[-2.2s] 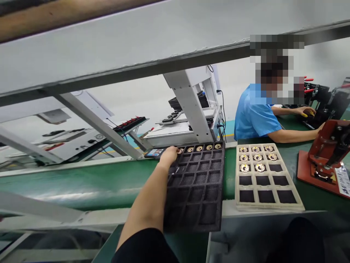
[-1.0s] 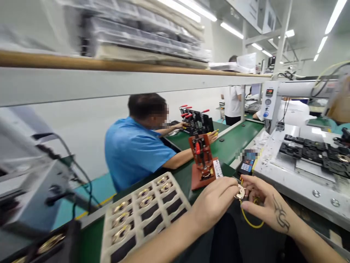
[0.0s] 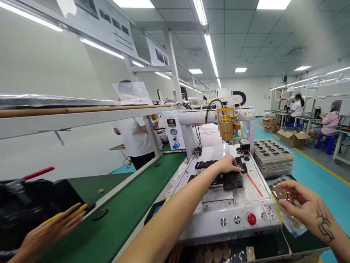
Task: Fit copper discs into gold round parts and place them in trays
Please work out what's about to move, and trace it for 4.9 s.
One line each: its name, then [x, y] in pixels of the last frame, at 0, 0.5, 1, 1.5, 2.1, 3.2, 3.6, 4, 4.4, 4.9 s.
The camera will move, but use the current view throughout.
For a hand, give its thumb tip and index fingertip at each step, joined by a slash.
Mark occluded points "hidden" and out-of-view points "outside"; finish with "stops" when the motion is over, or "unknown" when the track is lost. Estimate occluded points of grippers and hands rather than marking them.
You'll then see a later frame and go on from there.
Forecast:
gold round part: [279, 192] [241, 164] [236, 165] [231, 165] stops
gold round part: hidden [231, 154] [198, 174] [180, 233] outside outside outside outside outside outside
copper disc: hidden hidden hidden hidden hidden [250, 256] [246, 262] outside outside outside
left hand: [242, 167]/[239, 165] [238, 159]/[235, 156] [203, 179]/[202, 172] [185, 240]/[187, 223] outside outside outside outside outside outside
right hand: [276, 196]/[275, 187] [240, 169]/[243, 166] [235, 169]/[236, 168] [262, 194]/[267, 196] outside/[229, 262] [250, 255]/[249, 248] [244, 260]/[250, 262] outside outside outside

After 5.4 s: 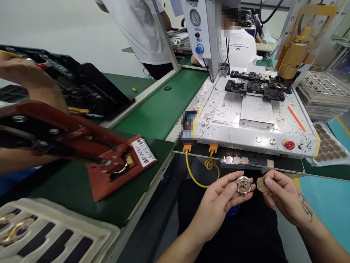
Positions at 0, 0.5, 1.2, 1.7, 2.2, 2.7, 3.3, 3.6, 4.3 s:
gold round part: [243, 186] [245, 187] [244, 185] [239, 179] [230, 185] [200, 181] [149, 161] [145, 162] [118, 168]
gold round part: [119, 170] [119, 170] [119, 170] [119, 170] [119, 170] [119, 170] [119, 170] [119, 170] [9, 214]
copper disc: [262, 185] [246, 188] [243, 186] [239, 181] [229, 188] [194, 188] [140, 166] [139, 165] [114, 170]
left hand: [239, 182]/[245, 173] [242, 186]/[247, 174] [244, 192]/[247, 178] [237, 188]/[235, 173] [230, 188]/[229, 191] [27, 225]/[63, 204] unknown
right hand: [264, 178]/[266, 189] [250, 183]/[253, 192] [247, 185]/[252, 191] [240, 181]/[241, 183] [230, 194]/[226, 176] [198, 194]/[185, 185] [144, 174]/[139, 165] [139, 171]/[135, 165] [102, 176]/[103, 168]

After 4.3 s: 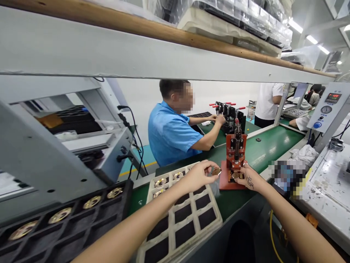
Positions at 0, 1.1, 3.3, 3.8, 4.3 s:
gold round part: [216, 171] [237, 195] [108, 216] stops
gold round part: [160, 212] [160, 212] [160, 212] [160, 213] [215, 210]
left hand: [219, 176]/[219, 172] [235, 205]/[241, 192] [34, 239]/[24, 232] [159, 202]/[155, 201] [210, 202]/[212, 208]
right hand: [232, 175]/[233, 170] [252, 176]/[245, 168] unknown

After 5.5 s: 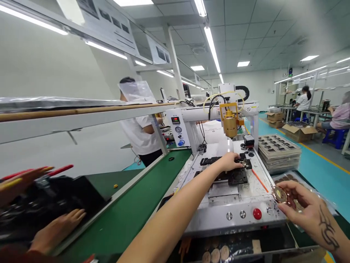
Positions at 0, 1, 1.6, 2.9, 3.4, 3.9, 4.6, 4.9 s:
gold round part: [241, 160] [215, 161] [182, 235] outside outside outside outside outside
gold round part: [279, 194] [243, 163] [236, 159] stops
left hand: [244, 165]/[242, 161] [218, 168]/[218, 162] [181, 240]/[186, 222] outside outside outside outside outside
right hand: [278, 202]/[277, 188] [240, 165]/[242, 163] [254, 168]/[252, 169] outside outside/[246, 260] outside outside outside

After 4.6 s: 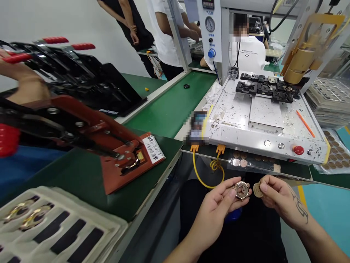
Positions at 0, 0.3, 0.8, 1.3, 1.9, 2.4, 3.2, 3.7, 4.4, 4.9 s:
gold round part: [241, 191] [242, 193] [243, 193] [242, 192] [237, 187] [231, 189] [195, 171] [152, 158] [129, 159] [126, 167]
gold round part: [131, 165] [131, 165] [131, 165] [131, 165] [131, 165] [131, 165] [131, 165] [131, 165] [109, 175] outside
copper disc: hidden hidden hidden hidden hidden hidden hidden [92, 180] [91, 182] outside
copper disc: [258, 190] [251, 193] [243, 195] [241, 193] [237, 188] [230, 190] [183, 182] [131, 167] [115, 164] [53, 196]
red-handled toggle press lever: [7, 140] [7, 140] [7, 140] [7, 140] [7, 140] [7, 140] outside outside stops
left hand: [238, 189]/[242, 178] [239, 193]/[244, 180] [241, 195]/[245, 183] [245, 199]/[246, 184] [237, 193]/[232, 174] [230, 194]/[230, 192] [1, 145]/outside outside [97, 180]/[91, 180] outside
right hand: [261, 184]/[263, 195] [253, 188]/[257, 197] [248, 189]/[251, 198] [247, 191]/[250, 200] [239, 187]/[243, 190] [232, 192]/[232, 187] [201, 179]/[192, 168] [153, 164]/[149, 156] [122, 164]/[127, 159] [44, 126]/[94, 137]

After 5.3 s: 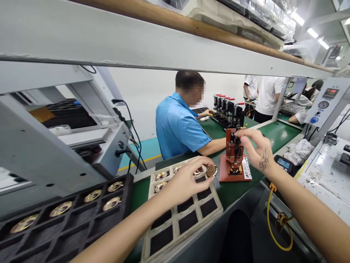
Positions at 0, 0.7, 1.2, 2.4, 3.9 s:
gold round part: [211, 171] [253, 199] [270, 210] [268, 216] [286, 219]
copper disc: [211, 171] [256, 202] [278, 214] [274, 221] [295, 224]
left hand: [213, 176]/[216, 168] [256, 215]/[261, 195] [290, 220]/[272, 214] [287, 227]/[270, 222] [307, 238]/[286, 234]
right hand: [240, 133]/[235, 135] [262, 200]/[255, 200] [284, 209]/[271, 210] [281, 218]/[269, 216] [304, 226]/[292, 223]

